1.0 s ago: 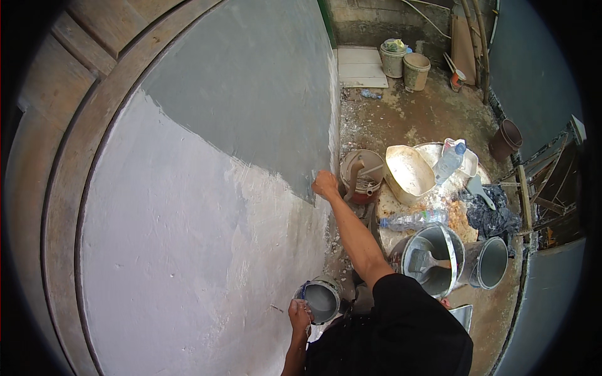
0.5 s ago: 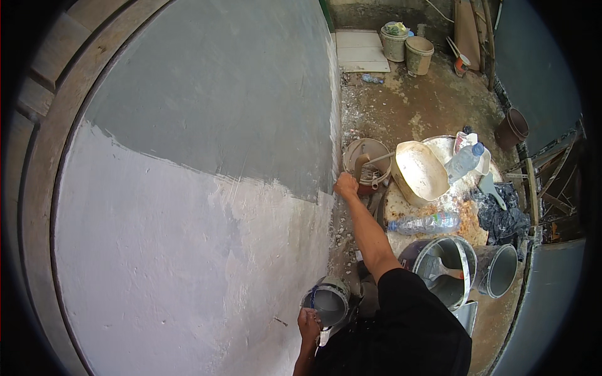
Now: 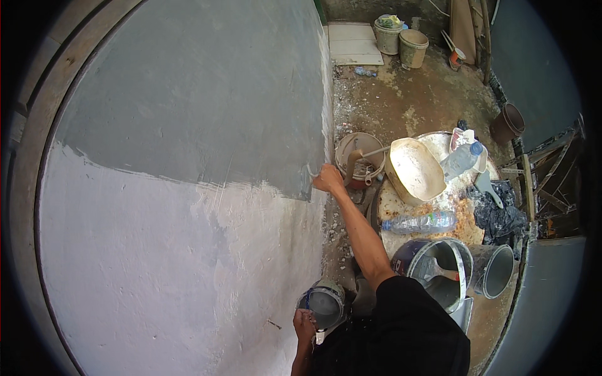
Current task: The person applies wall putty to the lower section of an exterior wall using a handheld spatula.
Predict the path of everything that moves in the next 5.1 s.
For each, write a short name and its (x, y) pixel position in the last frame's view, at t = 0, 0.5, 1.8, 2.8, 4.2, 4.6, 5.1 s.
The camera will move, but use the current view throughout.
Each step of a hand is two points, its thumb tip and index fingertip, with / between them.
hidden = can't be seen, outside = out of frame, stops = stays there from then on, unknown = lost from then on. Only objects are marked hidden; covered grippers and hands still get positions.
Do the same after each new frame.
small paint roller: (307, 175) (313, 180) (305, 179) (330, 179) (322, 196) (315, 198) (319, 186)
left hand: (307, 313)/(310, 314) (307, 314)/(310, 315) (305, 319)/(309, 320) (314, 316)/(316, 317) (313, 324)/(316, 325) (310, 328)/(312, 329) (311, 331)/(311, 333)
right hand: (320, 178)/(323, 175) (322, 184)/(324, 182) (319, 188)/(322, 185) (337, 186)/(343, 186) (335, 201)/(340, 200) (328, 205)/(333, 201) (328, 193)/(333, 193)

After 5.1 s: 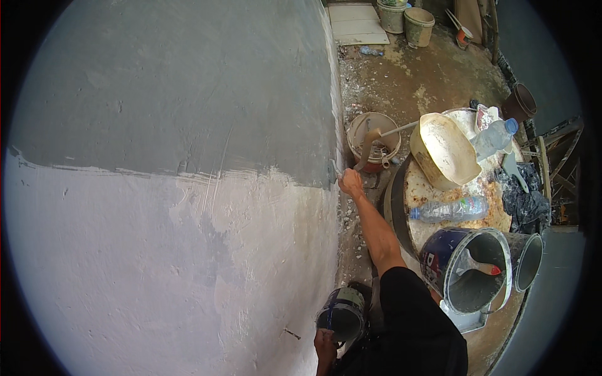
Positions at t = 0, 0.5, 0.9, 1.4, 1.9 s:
small paint roller: (333, 171) (332, 168) (332, 178) (358, 321) hidden
small can of gray paint: (341, 315) (339, 315) (342, 320) (341, 324) (352, 338)
right hand: (343, 179)/(348, 178) (344, 175)/(350, 176) (343, 191)/(351, 192) (382, 322)/(392, 316) (346, 327)/(348, 322)

